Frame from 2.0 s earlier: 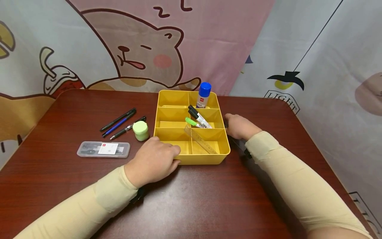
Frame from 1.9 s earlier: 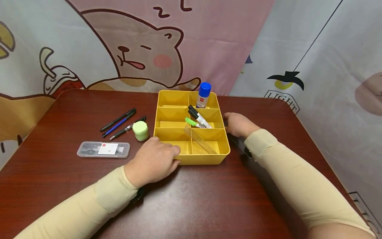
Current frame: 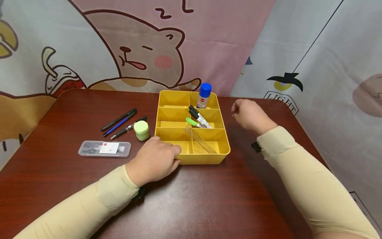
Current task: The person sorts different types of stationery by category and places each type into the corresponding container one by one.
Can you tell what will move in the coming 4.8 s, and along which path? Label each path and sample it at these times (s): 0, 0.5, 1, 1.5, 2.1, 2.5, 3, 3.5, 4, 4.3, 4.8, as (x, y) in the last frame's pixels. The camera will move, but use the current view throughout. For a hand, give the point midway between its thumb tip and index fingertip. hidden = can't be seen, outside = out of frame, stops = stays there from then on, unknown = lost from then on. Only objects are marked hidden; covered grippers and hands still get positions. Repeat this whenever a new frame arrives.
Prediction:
clear plastic ruler: hidden hidden (216, 119) (206, 134) (201, 141) (202, 142) (202, 143) (202, 145) (201, 143) stops
right hand: (235, 115) (232, 95) (214, 98) (193, 114) (188, 126) (192, 131) (191, 134) (191, 131) (194, 130) (214, 124) (223, 127)

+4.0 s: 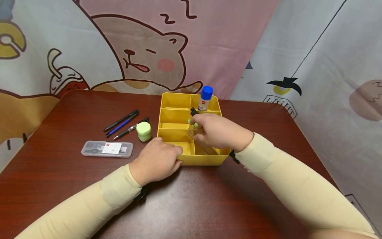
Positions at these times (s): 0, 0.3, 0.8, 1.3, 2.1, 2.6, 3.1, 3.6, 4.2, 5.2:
clear plastic case with white label: (107, 149) (107, 149) (107, 149) (107, 149) (110, 149) (111, 148) (114, 140) (127, 133) (143, 131) (166, 99)
left hand: (178, 162) (178, 162) (178, 162) (163, 140) (103, 150) (104, 150) (108, 145) (120, 138) (135, 133) (158, 98)
right hand: (196, 131) (215, 125) (224, 129) stops

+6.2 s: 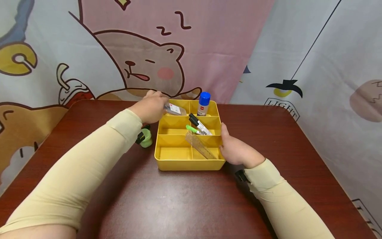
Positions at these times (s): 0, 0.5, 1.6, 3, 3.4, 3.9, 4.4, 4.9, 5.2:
left hand: (169, 107) (170, 108) (169, 106) (144, 130) (146, 134) (147, 135) (147, 135) (145, 133) (144, 131)

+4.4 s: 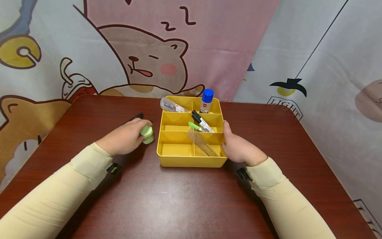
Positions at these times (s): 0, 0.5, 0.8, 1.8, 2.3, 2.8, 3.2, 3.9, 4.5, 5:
light green pencil sharpener: (147, 134) (147, 132) (146, 130) (150, 126) (151, 127) (152, 129) (152, 129) (153, 131) stops
left hand: (150, 131) (148, 129) (147, 127) (151, 123) (153, 125) (154, 126) (154, 127) (155, 128) stops

